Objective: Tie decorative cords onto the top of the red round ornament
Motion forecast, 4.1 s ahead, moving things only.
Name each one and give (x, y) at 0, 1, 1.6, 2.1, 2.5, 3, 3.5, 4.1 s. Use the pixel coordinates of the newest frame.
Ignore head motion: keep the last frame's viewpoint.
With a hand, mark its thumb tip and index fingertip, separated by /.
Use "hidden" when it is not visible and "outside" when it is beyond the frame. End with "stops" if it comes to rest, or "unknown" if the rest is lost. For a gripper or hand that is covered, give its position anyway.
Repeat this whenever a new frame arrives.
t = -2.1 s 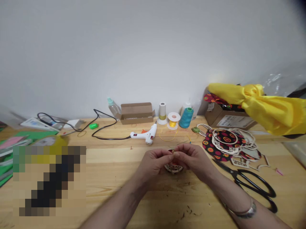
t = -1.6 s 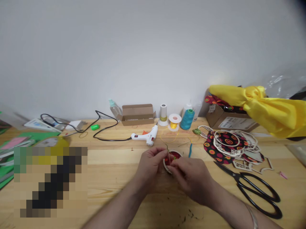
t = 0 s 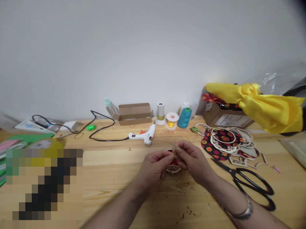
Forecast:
left hand: (174, 155)/(177, 159) (174, 155)/(176, 157) (174, 154)/(176, 158) (173, 154)/(173, 158) (176, 161)/(178, 164) (169, 156)/(171, 148) (173, 157)/(178, 153) (175, 157)/(176, 158)
right hand: (174, 147)/(177, 153) (171, 153)/(174, 154) (173, 152)/(176, 156) (178, 148)/(179, 152) (178, 145)/(181, 148) (173, 152)/(178, 155) stops

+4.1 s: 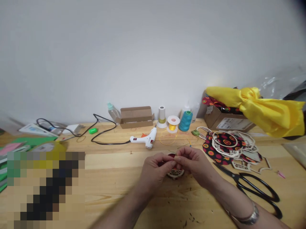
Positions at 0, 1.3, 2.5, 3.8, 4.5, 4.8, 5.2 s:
thin olive-gold decorative cord: (175, 157) (167, 155) (176, 156) (176, 157) (179, 150) (178, 151) (175, 155)
left hand: (177, 160)/(178, 161) (168, 152)/(167, 154) (178, 159)/(181, 159) (178, 159)/(178, 162) (178, 168)/(182, 169) (172, 162)/(175, 169) (176, 158)/(180, 156)
right hand: (174, 156)/(178, 159) (171, 187)/(171, 191) (176, 154)/(178, 157) (175, 158)/(176, 159) (181, 146)/(183, 152) (180, 149)/(183, 153) (175, 155)/(178, 160)

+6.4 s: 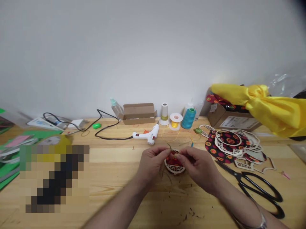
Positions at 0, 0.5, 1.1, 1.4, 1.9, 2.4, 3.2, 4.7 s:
thin olive-gold decorative cord: (171, 152) (169, 151) (177, 155) (178, 154) (175, 154) (177, 155) (179, 152) (176, 153)
left hand: (172, 149)/(172, 153) (170, 149)/(168, 152) (180, 158)/(182, 161) (181, 158)/(182, 159) (180, 156)/(182, 159) (180, 157)/(181, 162) (178, 158)/(177, 164) (180, 159)/(183, 158)
right hand: (178, 156)/(178, 161) (172, 180)/(174, 181) (176, 151)/(179, 155) (178, 150)/(182, 155) (175, 155)/(177, 155) (176, 154)/(180, 159) (181, 148)/(184, 154) (176, 154)/(181, 160)

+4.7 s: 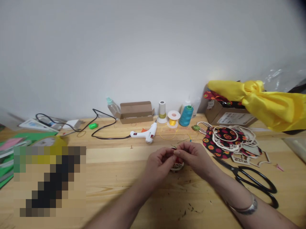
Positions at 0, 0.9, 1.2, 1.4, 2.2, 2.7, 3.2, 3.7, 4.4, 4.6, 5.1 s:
thin olive-gold decorative cord: (174, 151) (175, 157) (174, 156) (173, 156) (170, 150) (168, 148) (175, 152) (177, 150) stops
left hand: (177, 157)/(181, 155) (179, 157)/(179, 161) (178, 156)/(178, 160) (179, 156)/(178, 159) (170, 148)/(171, 150) (169, 147)/(168, 151) (177, 156)/(178, 157) (177, 154)/(180, 155) (178, 153)/(179, 155) (178, 153)/(179, 155) (175, 152)/(176, 154)
right hand: (174, 152)/(179, 157) (174, 156)/(178, 157) (173, 156)/(177, 156) (173, 155)/(176, 155) (175, 158)/(177, 164) (175, 170)/(174, 171) (174, 151)/(178, 153) (176, 149)/(180, 152) (174, 153)/(175, 153) (174, 153)/(178, 155) (178, 147)/(181, 152)

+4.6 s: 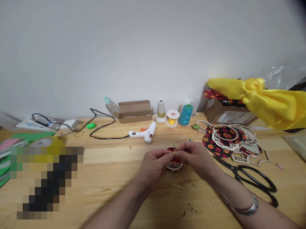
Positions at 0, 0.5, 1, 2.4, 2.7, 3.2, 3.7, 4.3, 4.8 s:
left hand: (177, 153)/(178, 155) (174, 152)/(175, 154) (177, 160)/(182, 162) (176, 155)/(177, 158) (176, 154)/(176, 156) (167, 147)/(168, 149) (170, 149)/(170, 151) (178, 154)/(178, 156) (178, 154)/(179, 155)
right hand: (173, 153)/(177, 155) (177, 147)/(180, 152) (177, 143)/(180, 151) (172, 152)/(177, 155) (172, 152)/(174, 154) (172, 162)/(171, 164) (174, 152)/(173, 154) (175, 146)/(175, 151) (178, 144)/(177, 149)

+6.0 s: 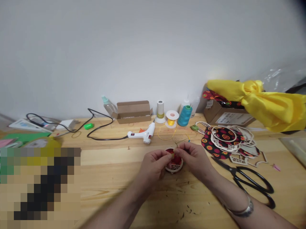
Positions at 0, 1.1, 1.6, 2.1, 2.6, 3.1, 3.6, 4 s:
thin olive-gold decorative cord: (174, 153) (174, 150) (173, 152) (172, 156) (171, 156) (170, 151) (166, 151) (171, 150)
left hand: (174, 153)/(174, 160) (174, 157)/(172, 149) (177, 157)/(178, 156) (175, 155)/(174, 161) (174, 155)/(174, 160) (171, 151)/(171, 154) (167, 148)/(166, 152) (170, 151)/(171, 153)
right hand: (174, 149)/(176, 154) (173, 150)/(178, 157) (172, 152)/(177, 157) (172, 154)/(176, 157) (171, 155)/(174, 157) (173, 150)/(176, 160) (169, 179)/(170, 182) (172, 149)/(172, 150)

